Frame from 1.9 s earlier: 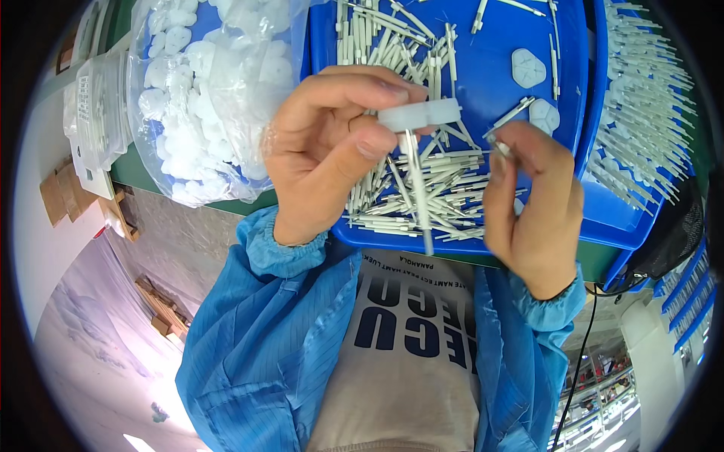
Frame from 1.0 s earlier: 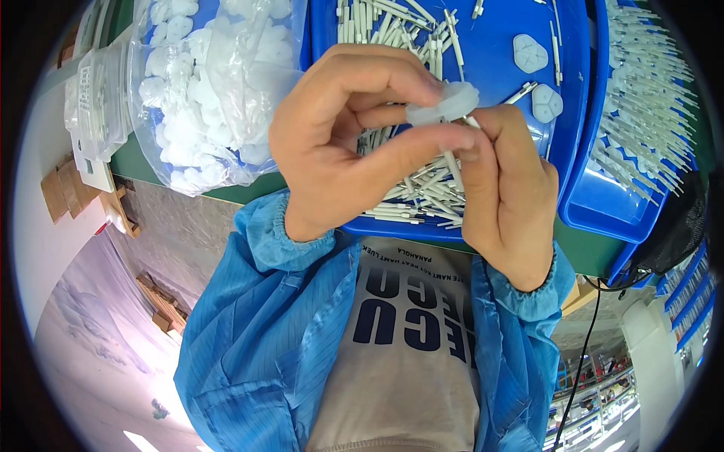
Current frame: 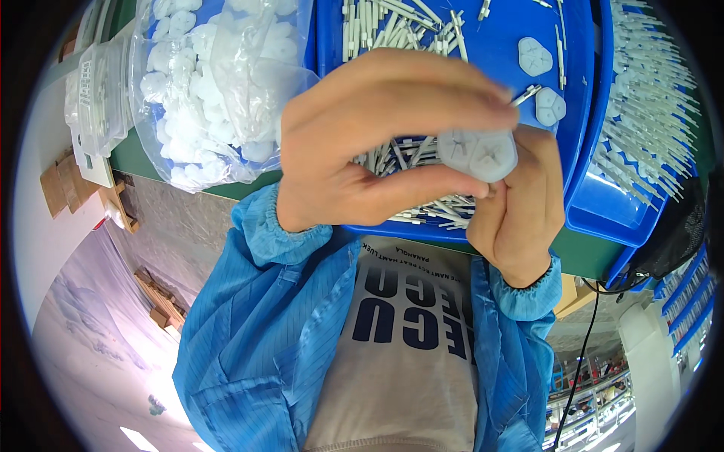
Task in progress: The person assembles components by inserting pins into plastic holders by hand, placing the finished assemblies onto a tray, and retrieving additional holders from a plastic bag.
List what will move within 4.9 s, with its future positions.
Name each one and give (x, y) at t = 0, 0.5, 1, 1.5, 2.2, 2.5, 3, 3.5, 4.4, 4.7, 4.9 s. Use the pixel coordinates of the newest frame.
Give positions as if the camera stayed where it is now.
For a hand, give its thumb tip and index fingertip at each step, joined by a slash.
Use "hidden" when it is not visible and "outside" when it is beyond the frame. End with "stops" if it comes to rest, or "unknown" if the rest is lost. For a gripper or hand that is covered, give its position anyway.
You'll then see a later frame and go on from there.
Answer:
white plastic holder: (478, 151) (483, 132) (403, 53) (432, 68) (459, 69) (473, 90) (470, 103) (472, 120) (482, 197) (508, 205) (662, 256)
white metal-tipped pin: (421, 168) (417, 151) (413, 132) (413, 152) (453, 141) (450, 149) (446, 168) (424, 187) (493, 250) (509, 267) (657, 290)
white metal-tipped pin: (470, 140) (457, 132) (440, 123) (443, 144) (465, 143) (456, 140) (450, 168) (429, 175) (503, 244) (520, 262) (664, 290)
white metal-tipped pin: hidden hidden hidden (559, 161) (497, 153) (498, 140) (496, 121) (491, 138) (469, 264) (539, 258) (671, 290)
left hand: (468, 182)/(479, 119) (446, 165)/(463, 151) (387, 83)/(367, 15) (408, 85)/(418, 44) (422, 88)/(432, 46) (441, 106)/(458, 68) (454, 128)/(458, 85) (457, 149)/(449, 100) (448, 226)/(483, 231) (507, 222)/(525, 140) (512, 148)/(545, 94)
right hand: (463, 162)/(477, 139) (488, 147)/(483, 148) (469, 107)/(477, 93) (543, 156)/(548, 141) (471, 130)/(482, 130) (473, 135)/(476, 137) (478, 146)/(473, 156) (475, 144)/(482, 132) (506, 166)/(507, 141) (500, 205)/(530, 168) (648, 254)/(671, 242)

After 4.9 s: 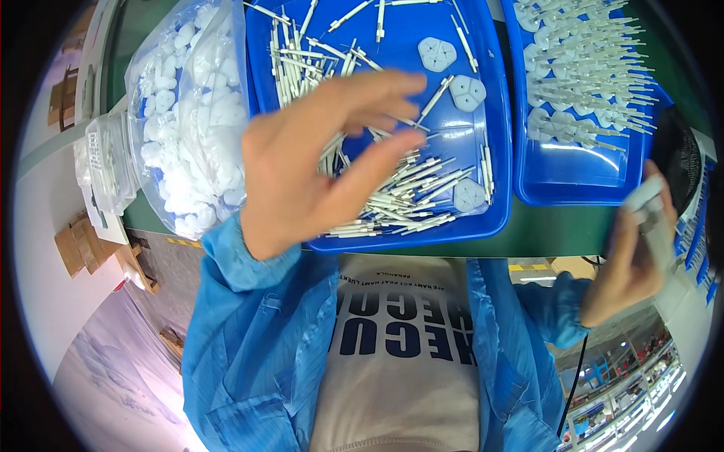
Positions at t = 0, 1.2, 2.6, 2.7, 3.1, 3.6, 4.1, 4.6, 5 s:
white plastic holder: (437, 54) (335, 135) (356, 129) (356, 135) (358, 146) (362, 145) (307, 134) (331, 104) (338, 105)
white metal-tipped pin: hidden hidden (382, 140) (383, 145) (382, 162) (359, 171) (331, 182) (340, 163) (360, 163)
left hand: (401, 138)/(407, 81) (331, 156)/(316, 114) (353, 151)/(338, 113) (351, 153)/(337, 118) (363, 166)/(340, 136) (368, 182)/(344, 136) (298, 168)/(283, 116) (294, 124)/(311, 92) (305, 129)/(319, 95)
right hand: (626, 199)/(650, 175) (403, 160)/(396, 139) (367, 167)/(368, 147) (364, 183)/(364, 162) (372, 167)/(358, 141) (397, 167)/(385, 139) (382, 145)/(382, 128) (362, 154)/(371, 131) (362, 147)/(370, 136)

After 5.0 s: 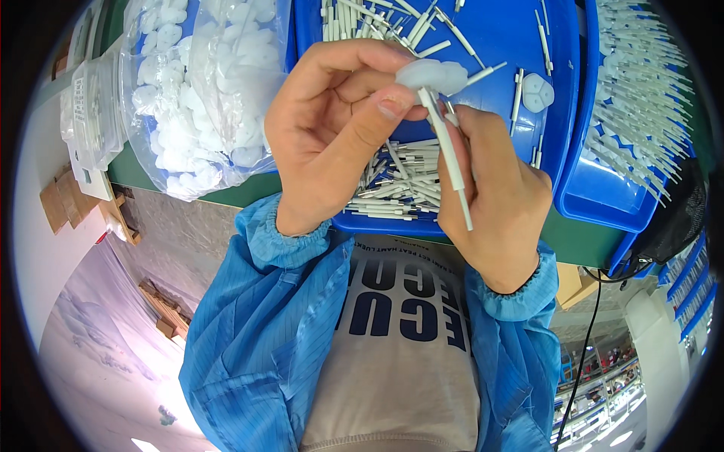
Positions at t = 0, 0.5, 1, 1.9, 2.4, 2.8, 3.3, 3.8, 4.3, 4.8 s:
white plastic holder: (432, 77) (436, 87) (440, 86) (464, 134) (478, 143) (441, 134) (387, 202) (387, 102) (403, 90) (426, 88)
white metal-tipped pin: (448, 156) (421, 166) (443, 163) (428, 199) hidden hidden hidden (368, 180) (383, 170) (393, 177)
white metal-tipped pin: (451, 116) (484, 149) (463, 125) (484, 157) (460, 190) (434, 222) (395, 269) (383, 187) (394, 179) (398, 169)
white metal-tipped pin: hidden hidden hidden hidden hidden hidden hidden (474, 113) (485, 80) (443, 140)
left hand: (391, 98)/(403, 57) (387, 99)/(404, 58) (398, 104)/(408, 64) (447, 175)/(435, 117) (448, 187)/(438, 141) (434, 160)/(439, 146) (368, 247)/(350, 204) (355, 131)/(359, 76) (362, 116)/(373, 62) (374, 99)/(393, 57)
right hand: (434, 129)/(450, 121) (446, 138)/(468, 130) (441, 139)/(460, 133) (460, 164)/(462, 137) (446, 163)/(466, 138) (478, 154)/(470, 123) (448, 93)/(444, 113) (499, 126)/(503, 114) (477, 96)/(487, 89) (441, 153)/(433, 128)

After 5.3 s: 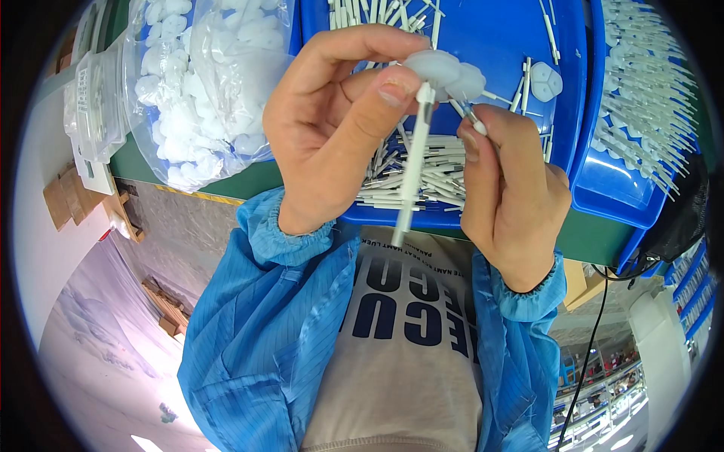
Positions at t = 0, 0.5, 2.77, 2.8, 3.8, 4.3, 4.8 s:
white plastic holder: (445, 73) (459, 73) (462, 119) (461, 115) (487, 25) (476, 34) (507, 50)
white metal-tipped pin: (408, 164) (460, 163) hidden hidden hidden hidden hidden
white metal-tipped pin: (415, 158) (455, 161) hidden hidden hidden hidden hidden
white metal-tipped pin: (477, 124) (503, 151) hidden hidden hidden hidden hidden
left hand: (395, 85)/(409, 43) (418, 98)/(428, 53) (446, 155)/(452, 134) (442, 151)/(450, 134) (477, 45)/(477, 28) (463, 46)/(448, 46) (485, 51)/(482, 39)
right hand: (468, 133)/(464, 116) (472, 125)/(491, 118) (485, 162)/(483, 130) (486, 165)/(482, 132) (501, 51)/(504, 36) (497, 56)/(501, 56) (536, 57)/(544, 52)

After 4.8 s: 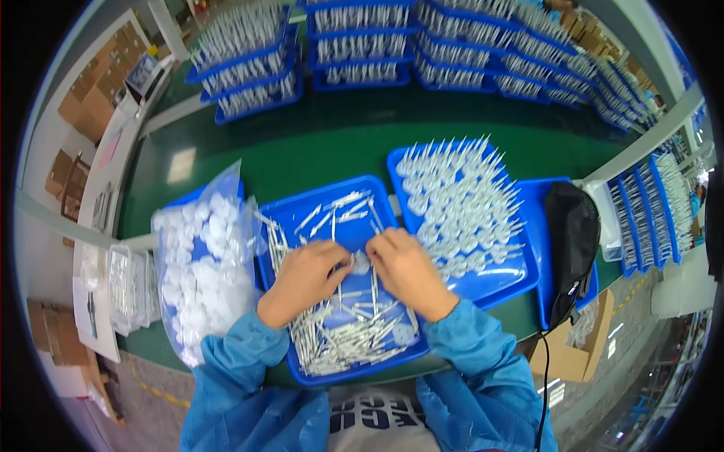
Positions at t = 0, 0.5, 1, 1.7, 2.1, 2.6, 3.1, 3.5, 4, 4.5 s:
white plastic holder: (359, 263) (362, 259) (360, 256) (358, 259) (354, 268) (397, 282) (495, 281) (484, 279) (519, 264) (509, 240)
white metal-tipped pin: hidden hidden hidden hidden hidden (391, 302) (501, 300) (480, 298) (503, 262) (522, 228)
white metal-tipped pin: hidden hidden hidden hidden hidden (398, 303) (505, 298) (489, 297) (508, 265) (524, 236)
white metal-tipped pin: hidden hidden hidden hidden hidden (406, 303) (509, 297) hidden hidden hidden
left hand: (348, 270)/(345, 264) (353, 269)/(349, 267) (349, 268)/(347, 265) (352, 269)/(345, 264) (350, 282)/(340, 258) (374, 294)/(380, 266) (392, 297)/(398, 288) (376, 289)/(376, 283) (365, 300)/(366, 293) (219, 274)/(215, 260)
right hand: (376, 257)/(377, 253) (375, 269)/(376, 266) (367, 268)/(373, 266) (376, 268)/(372, 257) (365, 280)/(362, 258) (413, 300)/(418, 277) (508, 286)/(508, 273) (495, 290)/(491, 270) (523, 276)/(527, 257) (516, 257)/(523, 249)

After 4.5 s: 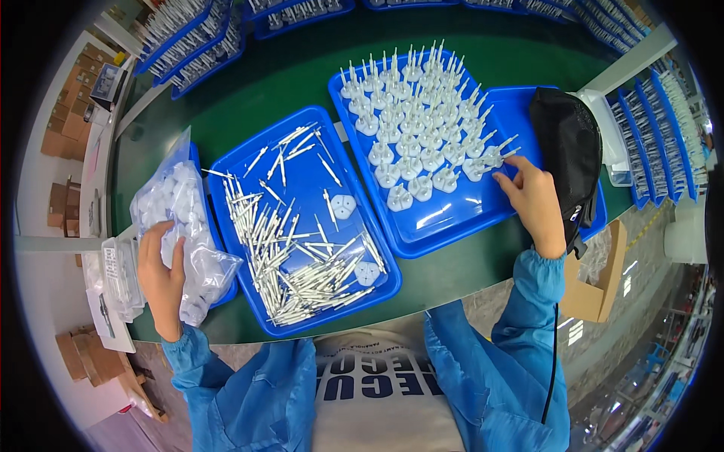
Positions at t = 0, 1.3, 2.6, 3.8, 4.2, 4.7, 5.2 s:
white plastic holder: hidden hidden hidden (299, 227) (302, 234) (306, 243) (274, 245)
bunch of white pins: (296, 142) (279, 137) (306, 182) (276, 189) stops
white metal-tipped pin: hidden hidden hidden (308, 197) (292, 209) (302, 209) (302, 207)
left hand: (179, 243)/(173, 229) (209, 226)/(217, 220) (198, 257)/(190, 248) (304, 235)/(302, 219) (303, 225)/(294, 211) (302, 247)/(312, 228) (260, 230)/(291, 231)
right hand: (500, 179)/(510, 168) (282, 157)/(272, 147) (326, 220)/(326, 203) (319, 198)/(314, 186) (303, 198)/(297, 194) (303, 202)/(295, 197) (307, 193)/(296, 195)

